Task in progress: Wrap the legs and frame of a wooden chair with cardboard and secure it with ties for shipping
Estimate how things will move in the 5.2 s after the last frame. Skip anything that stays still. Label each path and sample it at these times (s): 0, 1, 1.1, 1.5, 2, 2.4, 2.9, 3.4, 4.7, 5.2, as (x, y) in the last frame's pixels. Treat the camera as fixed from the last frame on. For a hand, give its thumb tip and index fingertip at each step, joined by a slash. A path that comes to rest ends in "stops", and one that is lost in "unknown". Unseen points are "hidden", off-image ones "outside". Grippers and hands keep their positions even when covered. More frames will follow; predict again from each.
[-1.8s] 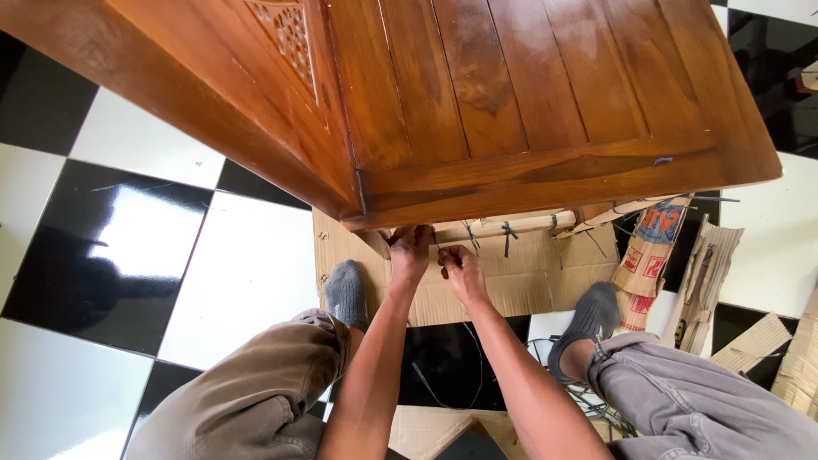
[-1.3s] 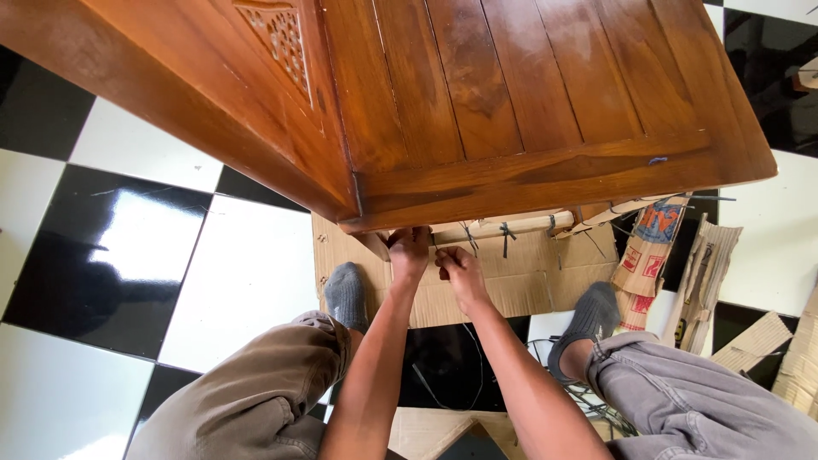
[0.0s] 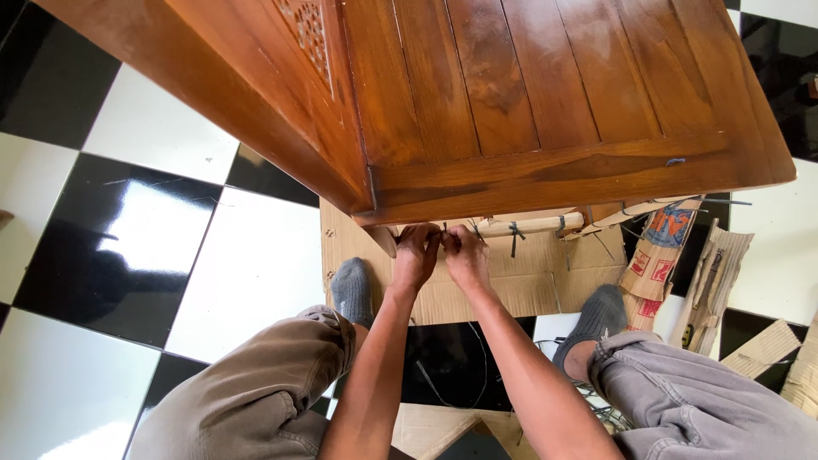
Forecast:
long thin gray tie: (484, 381) (484, 381) (484, 381) (484, 381) (484, 381) (484, 381) (484, 381) hidden (480, 328) (439, 386)
left hand: (439, 236)/(439, 232) (438, 237)/(441, 233) (438, 237)/(440, 234) (436, 235)/(438, 232) (437, 237)/(440, 234) (438, 237)/(440, 233) (436, 236)/(437, 233) (436, 233)/(436, 230) (458, 307)/(465, 304) (456, 311)/(461, 306)
right hand: (446, 235)/(445, 237) (443, 240)/(442, 241) (444, 241)/(445, 243) (444, 239)/(443, 236) (444, 238)/(442, 236) (444, 239)/(442, 236) (443, 238)/(441, 234) (448, 251)/(448, 251) (508, 333)/(505, 327) (484, 365)/(478, 335)

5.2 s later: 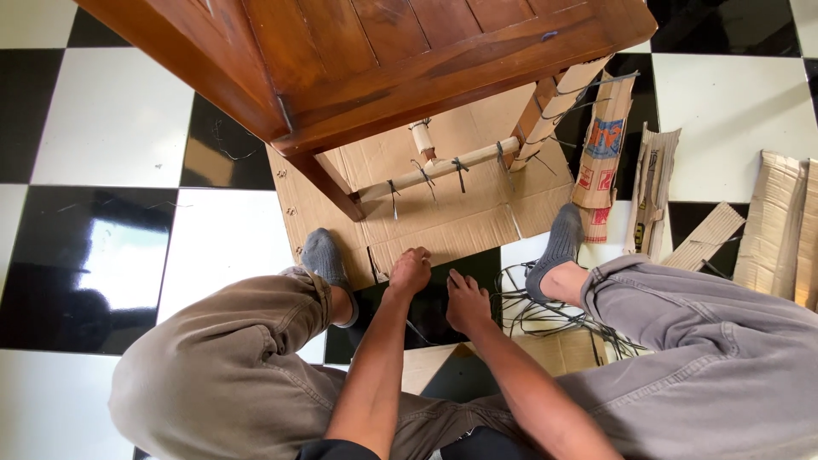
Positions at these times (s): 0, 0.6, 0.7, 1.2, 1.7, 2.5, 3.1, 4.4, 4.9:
curved cardboard strip with red and blue logo: (602, 143) (602, 143) (602, 143) (602, 143) (602, 143) (602, 143) (602, 143) (552, 193) (494, 215)
long thin gray tie: (417, 332) (453, 252) (457, 250) (455, 226) (516, 223) (520, 211) (550, 224) (508, 289) (467, 268)
left hand: (424, 265)/(428, 260) (451, 241)/(451, 242) (453, 236)/(453, 240) (413, 193)/(414, 201) (337, 180)/(339, 180) (504, 229)/(494, 229) (492, 268)/(491, 268) (488, 224)/(490, 229) (511, 242)/(492, 208)
right hand: (456, 306)/(447, 281) (455, 255)/(452, 247) (460, 252)/(457, 244) (473, 241)/(472, 249) (563, 134)/(552, 122) (529, 207)/(524, 212) (563, 226)/(568, 218) (518, 256)/(524, 261) (474, 274)/(482, 282)

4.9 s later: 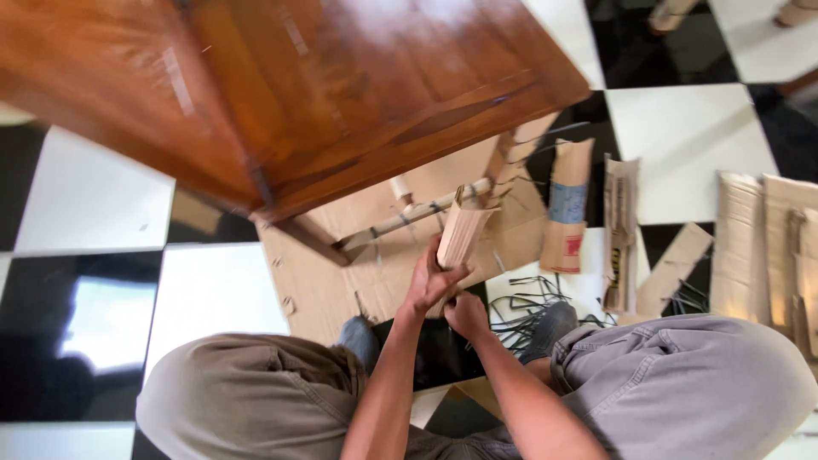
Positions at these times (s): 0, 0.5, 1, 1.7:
curved cardboard strip with red and blue logo: (458, 243) (316, 270) (298, 230) (300, 230)
long thin gray tie: (439, 295) (394, 273) (381, 273) (414, 242)
left hand: (475, 269)/(456, 236) (351, 263)/(317, 263) (335, 232)/(294, 220) (336, 226)/(314, 217)
right hand: (450, 300)/(458, 308) (388, 285)/(384, 269) (381, 273)/(375, 258) (438, 138)/(439, 146)

